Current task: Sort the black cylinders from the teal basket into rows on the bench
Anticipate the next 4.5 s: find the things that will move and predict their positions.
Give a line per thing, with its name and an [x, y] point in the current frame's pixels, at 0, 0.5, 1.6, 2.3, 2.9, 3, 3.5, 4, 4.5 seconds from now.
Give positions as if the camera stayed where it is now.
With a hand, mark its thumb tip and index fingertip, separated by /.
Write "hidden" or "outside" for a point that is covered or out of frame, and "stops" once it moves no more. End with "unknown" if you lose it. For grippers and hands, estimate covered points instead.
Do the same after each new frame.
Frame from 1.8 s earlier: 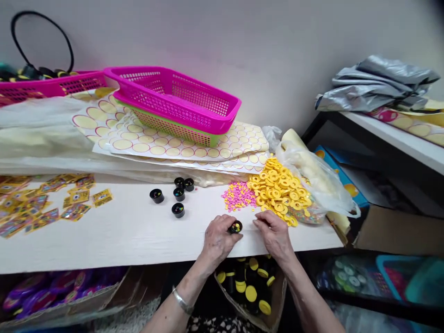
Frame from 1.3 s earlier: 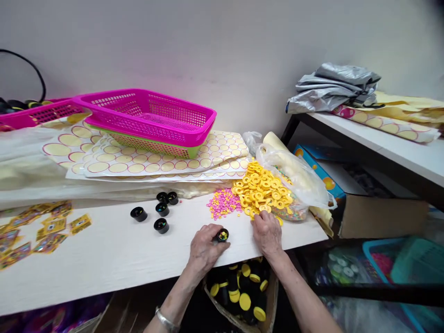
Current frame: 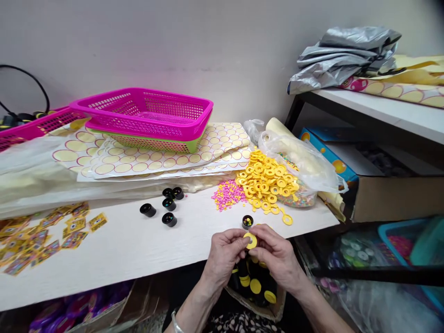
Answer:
black plastic cylinder: [248, 222] [247, 224] [247, 223] [245, 225] [260, 265] [264, 268] [284, 291] [294, 321] [284, 332]
yellow lid with tab: [250, 240] [249, 219] [247, 220] [246, 220] [261, 260] [264, 262] [286, 290] [307, 329] outside
left hand: [253, 237]/[253, 238] [245, 215]/[246, 221] [248, 212]/[248, 219] [252, 233]/[241, 219] [267, 278]/[254, 228] [272, 283]/[260, 234] [292, 318]/[291, 278] outside/[325, 321] outside
right hand: [251, 247]/[246, 236] [250, 224]/[248, 218] [247, 212]/[248, 214] [245, 215]/[254, 220] [258, 274]/[254, 260] [262, 274]/[258, 259] [297, 259]/[272, 268] outside/[283, 308] outside

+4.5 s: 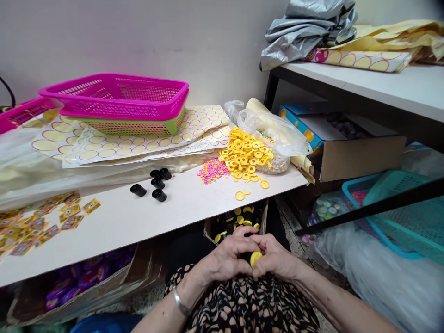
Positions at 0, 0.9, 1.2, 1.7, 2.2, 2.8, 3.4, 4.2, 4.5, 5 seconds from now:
black plastic cylinder: [250, 256] [240, 253] [247, 243] [256, 216] hidden hidden hidden hidden hidden hidden
black plastic cylinder: [159, 195] [159, 195] [159, 195] [153, 196] [209, 198] stops
yellow lid with tab: [256, 259] [246, 256] [248, 239] [253, 222] hidden hidden hidden hidden hidden hidden
left hand: [260, 281]/[268, 266] [248, 272]/[255, 257] [244, 269]/[248, 238] [164, 193]/[154, 192] [214, 203]/[212, 189] [218, 205]/[211, 188] [217, 204]/[213, 193] [217, 201]/[216, 197] stops
right hand: [254, 283]/[244, 261] [243, 274]/[232, 250] [243, 247]/[236, 236] [254, 219]/[254, 215] [240, 197]/[238, 196] [229, 179]/[229, 183] [222, 184]/[220, 190] [213, 193]/[211, 199] [218, 195]/[212, 201] [225, 187]/[222, 187]

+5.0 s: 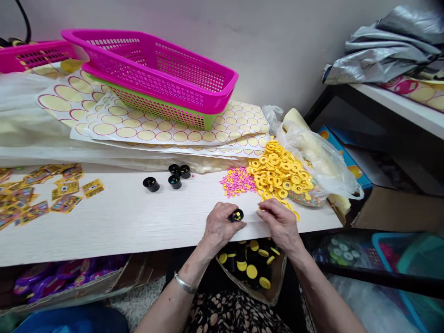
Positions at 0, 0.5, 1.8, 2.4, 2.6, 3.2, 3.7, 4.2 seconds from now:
black plastic cylinder: [237, 216] [241, 216] [233, 218] [237, 217] [239, 214] [238, 218] [243, 220] [244, 222]
yellow lid with tab: hidden [263, 210] [236, 213] [237, 218] stops
left hand: [244, 224]/[241, 215] [241, 221]/[236, 204] [225, 209]/[227, 211] [236, 206]/[236, 213] [238, 206]/[237, 214] [239, 204]/[238, 208] [242, 205]/[235, 216] [239, 212]/[239, 213]
right hand: [261, 211]/[257, 210] [262, 213]/[265, 213] [237, 219]/[234, 216] [238, 205]/[235, 211] stops

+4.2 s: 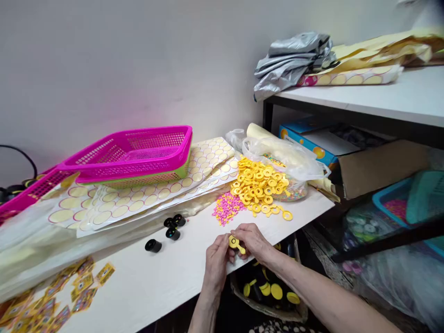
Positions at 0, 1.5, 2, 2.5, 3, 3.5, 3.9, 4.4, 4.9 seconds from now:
black plastic cylinder: [234, 246] [240, 240] [244, 242] [242, 243] [245, 241] [243, 239] [240, 243] [242, 244] [244, 246]
yellow lid with tab: [234, 242] [242, 234] [243, 238] [242, 239] [246, 236] [244, 235] [242, 238] [244, 239] [244, 242]
left hand: [232, 237]/[235, 237] [238, 229]/[242, 234] [240, 229]/[243, 236] [240, 228]/[242, 236] [245, 228]/[241, 240] [245, 224]/[241, 238] [242, 250]/[244, 233] [247, 246]/[246, 240] [252, 246]/[248, 243]
right hand: [231, 229]/[233, 238] [240, 239]/[238, 237] [240, 228]/[241, 236] [240, 228]/[244, 236] [241, 243]/[243, 237] [240, 239]/[240, 238] [242, 243]/[238, 238] [245, 242]/[238, 239] [255, 235]/[253, 237]

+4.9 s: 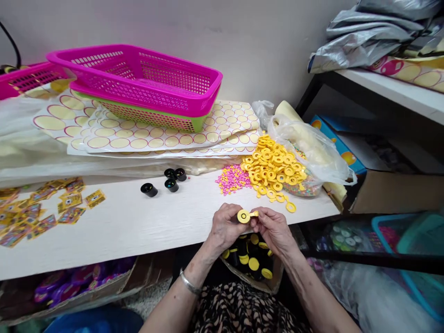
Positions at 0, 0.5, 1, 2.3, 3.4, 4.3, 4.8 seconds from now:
black plastic cylinder: [241, 220] [259, 243] [245, 220] [245, 218] [242, 221] [261, 244] [327, 301]
yellow lid with tab: [243, 216] [264, 240] [246, 215] [247, 212] [243, 218] [263, 240] [332, 310]
left hand: [250, 223]/[247, 219] [264, 247]/[269, 242] [253, 224]/[249, 217] [245, 207]/[246, 212] [244, 208]/[242, 216] [276, 254]/[268, 236] [338, 316]/[343, 314]
right hand: [259, 214]/[255, 216] [284, 244]/[277, 232] [248, 225]/[244, 213] [240, 220]/[242, 209] [242, 205]/[241, 213] [289, 229]/[267, 228] outside/[309, 274]

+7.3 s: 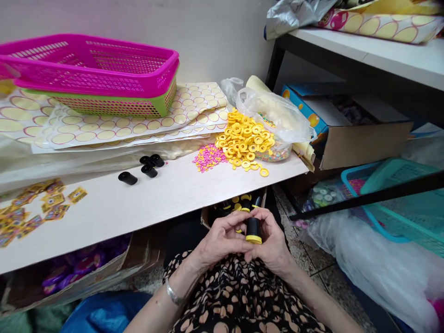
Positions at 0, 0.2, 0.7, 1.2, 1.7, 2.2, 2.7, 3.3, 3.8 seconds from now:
black plastic cylinder: [254, 228] [246, 229] [247, 242] [243, 234] [236, 233] [239, 207] hidden hidden hidden
black plastic cylinder: [149, 171] [149, 171] [149, 171] [149, 171] [149, 171] [149, 171] [162, 176] [211, 184] [212, 184]
yellow lid with tab: [254, 239] [246, 239] [247, 253] [249, 236] [243, 233] [243, 208] hidden hidden hidden
thin yellow ring with tab: [264, 172] [264, 172] [264, 172] [264, 172] [264, 172] [264, 172] [264, 172] [252, 168] [263, 174]
left hand: [253, 249]/[258, 218] [253, 246]/[256, 222] [252, 255]/[257, 235] [255, 256]/[255, 232] [246, 241]/[245, 240] [188, 195]/[185, 190] [168, 176]/[162, 171] [214, 189]/[212, 180] [217, 188]/[213, 182]
right hand: [241, 259]/[254, 224] [244, 268]/[248, 221] [243, 260]/[242, 234] [251, 223]/[241, 239] [247, 240]/[236, 231] [240, 212]/[239, 205] [246, 194]/[242, 189] [250, 167]/[245, 166] [255, 174]/[257, 169]

